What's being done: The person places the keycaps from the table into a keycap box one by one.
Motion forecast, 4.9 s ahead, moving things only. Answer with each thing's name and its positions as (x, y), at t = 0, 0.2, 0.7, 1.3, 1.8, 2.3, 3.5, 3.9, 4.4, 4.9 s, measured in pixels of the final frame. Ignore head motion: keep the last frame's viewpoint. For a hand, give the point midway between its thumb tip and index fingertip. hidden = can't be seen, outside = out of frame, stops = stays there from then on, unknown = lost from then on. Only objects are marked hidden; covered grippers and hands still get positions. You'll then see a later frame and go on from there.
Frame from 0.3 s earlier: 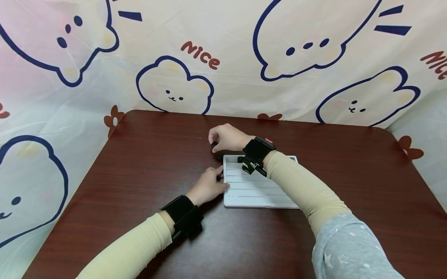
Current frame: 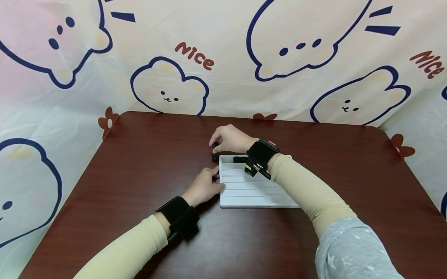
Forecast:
black keycap: (215, 146) (220, 147) (228, 153) (227, 156) (229, 158) (230, 159) (232, 160) (232, 158) (232, 160) (227, 160)
right hand: (219, 149) (224, 151) (233, 157) (233, 159) (234, 162) (237, 162) (236, 158) (236, 159) (243, 161) (239, 160)

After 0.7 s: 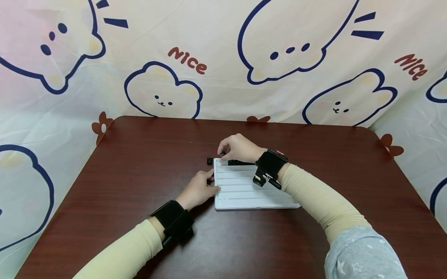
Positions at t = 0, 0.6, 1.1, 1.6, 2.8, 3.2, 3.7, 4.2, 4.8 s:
right hand: (227, 159) (227, 161) (229, 164) (231, 164) (230, 160) (230, 162) (237, 163) (233, 162) (224, 164)

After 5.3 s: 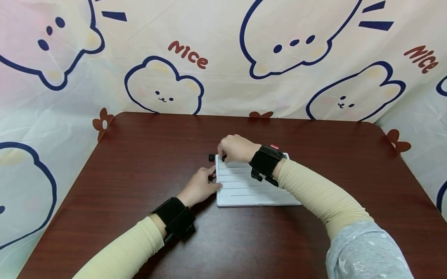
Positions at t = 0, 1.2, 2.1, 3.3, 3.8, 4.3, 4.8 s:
right hand: (231, 161) (232, 159) (234, 159) (223, 148) (217, 159) (216, 160) (215, 156)

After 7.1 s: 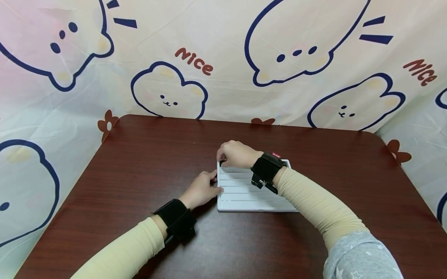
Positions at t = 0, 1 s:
right hand: (228, 163) (301, 172)

